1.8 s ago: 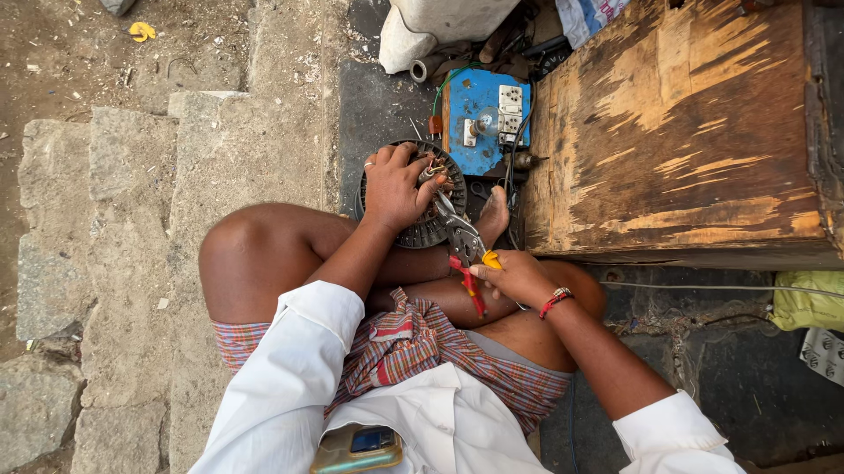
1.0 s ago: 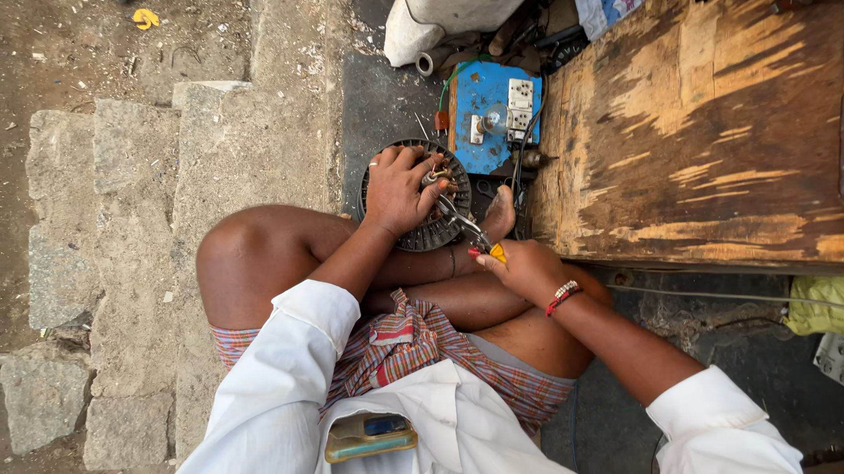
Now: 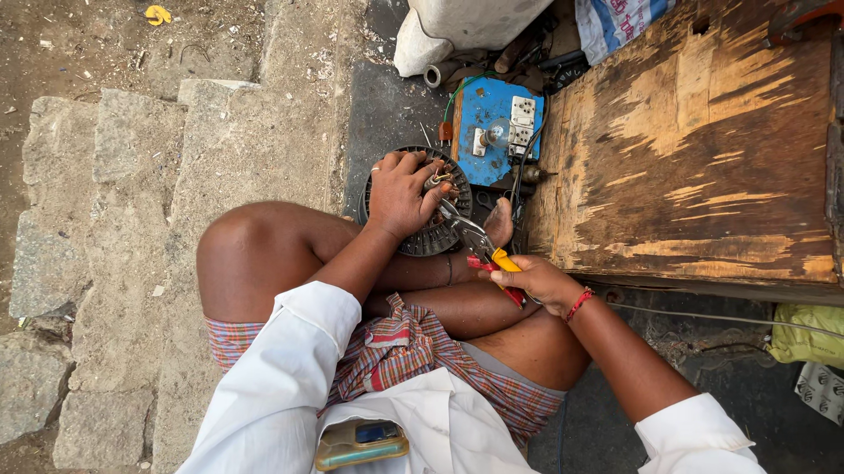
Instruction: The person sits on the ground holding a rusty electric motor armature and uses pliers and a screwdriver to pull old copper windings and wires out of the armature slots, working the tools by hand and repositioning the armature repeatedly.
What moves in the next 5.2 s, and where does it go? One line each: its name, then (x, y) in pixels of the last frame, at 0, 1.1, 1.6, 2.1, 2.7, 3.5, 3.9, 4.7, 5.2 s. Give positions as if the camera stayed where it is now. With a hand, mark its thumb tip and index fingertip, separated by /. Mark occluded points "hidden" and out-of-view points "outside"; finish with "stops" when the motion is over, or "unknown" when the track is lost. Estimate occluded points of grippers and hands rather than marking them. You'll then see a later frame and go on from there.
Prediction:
metal snips with red and yellow handles: (484, 248) (490, 245) (505, 221) (498, 239) (494, 235) (478, 194) (493, 247) (478, 252) (487, 245)
left hand: (448, 186)/(439, 162) (457, 187)/(445, 158) (453, 177)/(439, 153) (456, 189)/(430, 152) (453, 224)/(420, 158) (457, 230)/(431, 161) (452, 229)/(427, 161) stops
right hand: (493, 275)/(488, 273) (490, 267)/(503, 264) (531, 238)/(545, 232) (504, 257)/(527, 252) (504, 261)/(525, 255) (517, 195)/(526, 188) (491, 267)/(507, 265) (482, 273)/(488, 280) (486, 268)/(494, 266)

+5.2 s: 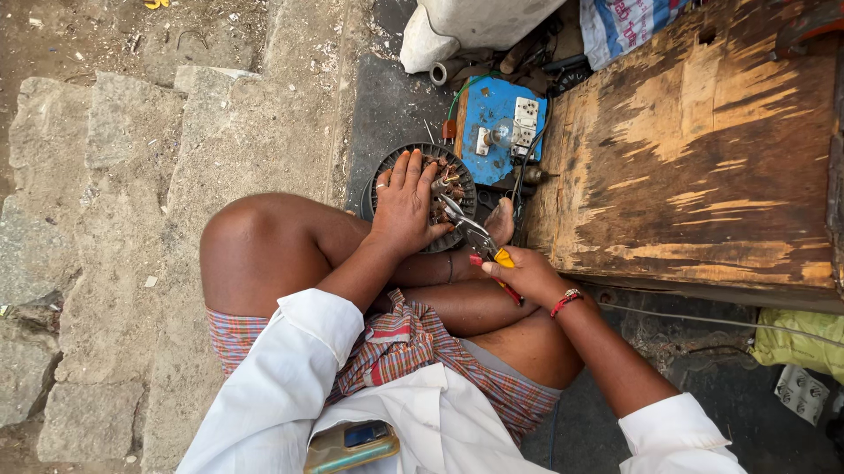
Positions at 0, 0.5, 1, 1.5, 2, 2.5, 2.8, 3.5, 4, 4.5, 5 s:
metal snips with red and yellow handles: (485, 245) (484, 244) (510, 225) (494, 189) (500, 233) (464, 246) (487, 226) (468, 229) (487, 219) (455, 248) (455, 248)
round dark motor armature with copper windings: (422, 199) (423, 198) (432, 195) (436, 194) (433, 194) (427, 190) (432, 184) (428, 185) (431, 186) (417, 195) (413, 195)
left hand: (448, 230)/(430, 162) (448, 231)/(430, 161) (456, 228)/(440, 158) (460, 226)/(447, 154) (456, 223)/(442, 154) (444, 219)/(434, 153) (451, 210)/(437, 144) (445, 206)/(431, 144) (448, 207)/(432, 143) (433, 221)/(420, 155) (428, 223)/(416, 155)
right hand: (484, 268)/(491, 266) (485, 265)/(485, 268) (518, 247)/(534, 234) (527, 180)/(530, 174) (499, 253)/(507, 263) (468, 260)/(463, 282) (484, 241)/(495, 239) (472, 242)/(471, 261) (491, 235)/(502, 222) (454, 262)/(456, 282) (448, 267)/(455, 277)

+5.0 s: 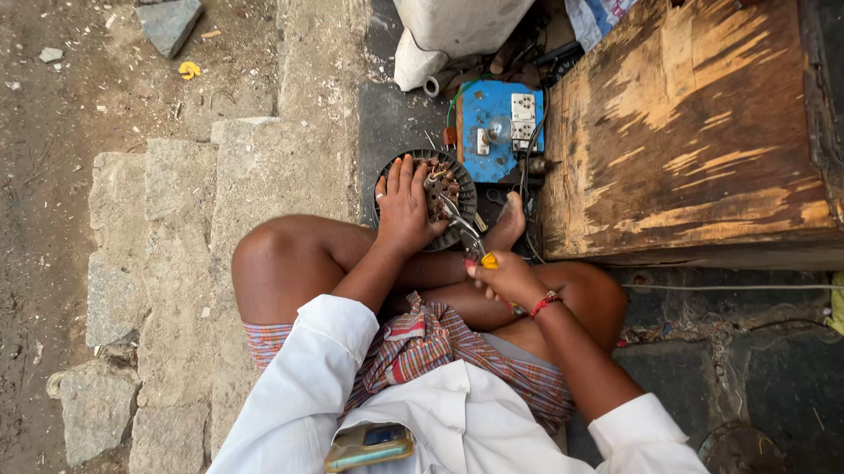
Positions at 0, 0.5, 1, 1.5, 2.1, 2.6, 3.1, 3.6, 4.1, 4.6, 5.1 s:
metal snips with red and yellow handles: (473, 248) (477, 255) (479, 252) (469, 255) (473, 256) (487, 250) (513, 221) (504, 190) (497, 237) (484, 222) (502, 265)
round dark motor armature with copper windings: (425, 201) (427, 207) (427, 209) (426, 206) (427, 207) (431, 205) (439, 201) (442, 199) (440, 198) (432, 205) (427, 205)
left hand: (443, 227)/(421, 164) (444, 236)/(428, 172) (443, 239)/(427, 175) (443, 236)/(427, 174) (445, 236)/(427, 174) (452, 235)/(434, 172) (461, 230)/(443, 167) (463, 227)/(444, 164) (461, 225)/(443, 163) (453, 233)/(436, 168) (441, 227)/(424, 164)
right hand: (469, 267)/(478, 276) (478, 276)/(493, 284) (483, 272)/(493, 275) (474, 273)/(470, 273) (481, 289)/(468, 273) (487, 273)/(490, 276) (539, 235)/(554, 227) (542, 187)/(551, 177) (502, 259)/(510, 272) (482, 245)/(480, 261) (505, 294)/(502, 302)

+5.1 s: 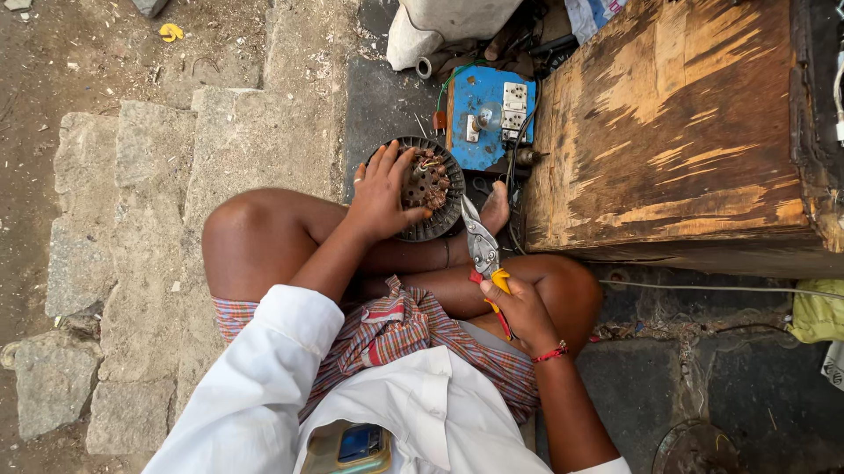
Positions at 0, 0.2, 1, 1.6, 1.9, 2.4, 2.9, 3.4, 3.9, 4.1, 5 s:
metal snips with red and yellow handles: (484, 255) (478, 261) (475, 254) (472, 252) (474, 246) (485, 239) (481, 237) (476, 238) (478, 228) (479, 228) (473, 234)
left hand: (426, 213)/(412, 148) (423, 183)/(422, 160) (433, 181)/(431, 159) (424, 180)/(419, 142) (430, 182)/(431, 157) (428, 182)/(431, 158) (424, 184)/(427, 161) (426, 184)/(430, 160) (424, 178)/(425, 154) (424, 179)/(425, 150) (436, 154)/(427, 140)
right hand: (486, 283)/(481, 292) (483, 298)/(476, 299) (488, 285)/(493, 277) (484, 284)/(484, 281) (486, 276)/(492, 276) (492, 266)/(502, 257) (489, 260)/(504, 255) (485, 263)/(490, 261) (482, 251)/(497, 244) (486, 253)/(498, 243) (489, 262)/(482, 255)

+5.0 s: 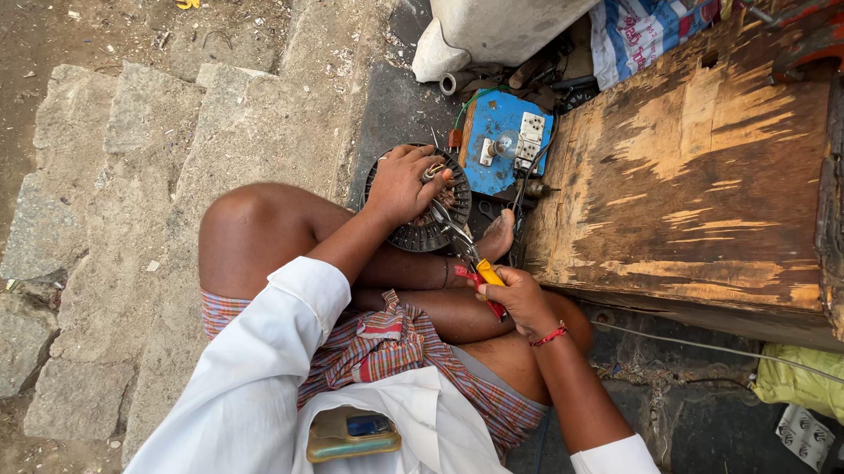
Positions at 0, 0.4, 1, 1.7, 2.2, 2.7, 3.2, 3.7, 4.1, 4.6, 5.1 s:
metal snips with red and yellow handles: (470, 257) (471, 254) (467, 257) (476, 254) (494, 245) (510, 213) (496, 241) (479, 249) (446, 263) (443, 263) (458, 261)
right hand: (482, 287)/(476, 279) (486, 284)/(488, 280) (478, 285)/(479, 280) (473, 283)/(482, 288) (504, 266)/(523, 263) (552, 223)/(553, 218) (498, 259)/(521, 257) (472, 265)/(490, 278) (443, 281)/(443, 305) (433, 283)/(435, 305) (455, 281)/(463, 302)

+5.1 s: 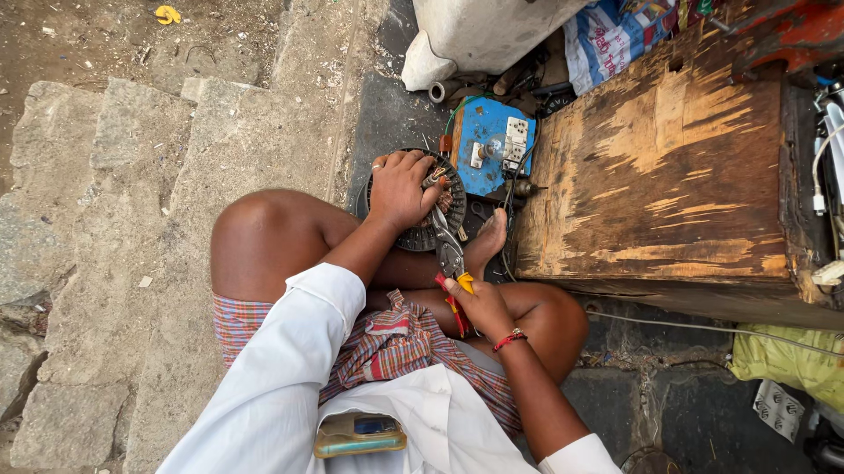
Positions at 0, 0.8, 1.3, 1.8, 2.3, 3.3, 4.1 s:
metal snips with red and yellow handles: (451, 262) (475, 249) (472, 251) (470, 252) (465, 255) (484, 229) (465, 251)
right hand: (449, 282)/(457, 302) (475, 263)/(496, 260) (469, 267)/(486, 261) (480, 284)/(478, 271) (473, 276)/(485, 280) (508, 241)/(523, 235) (462, 271)/(484, 274)

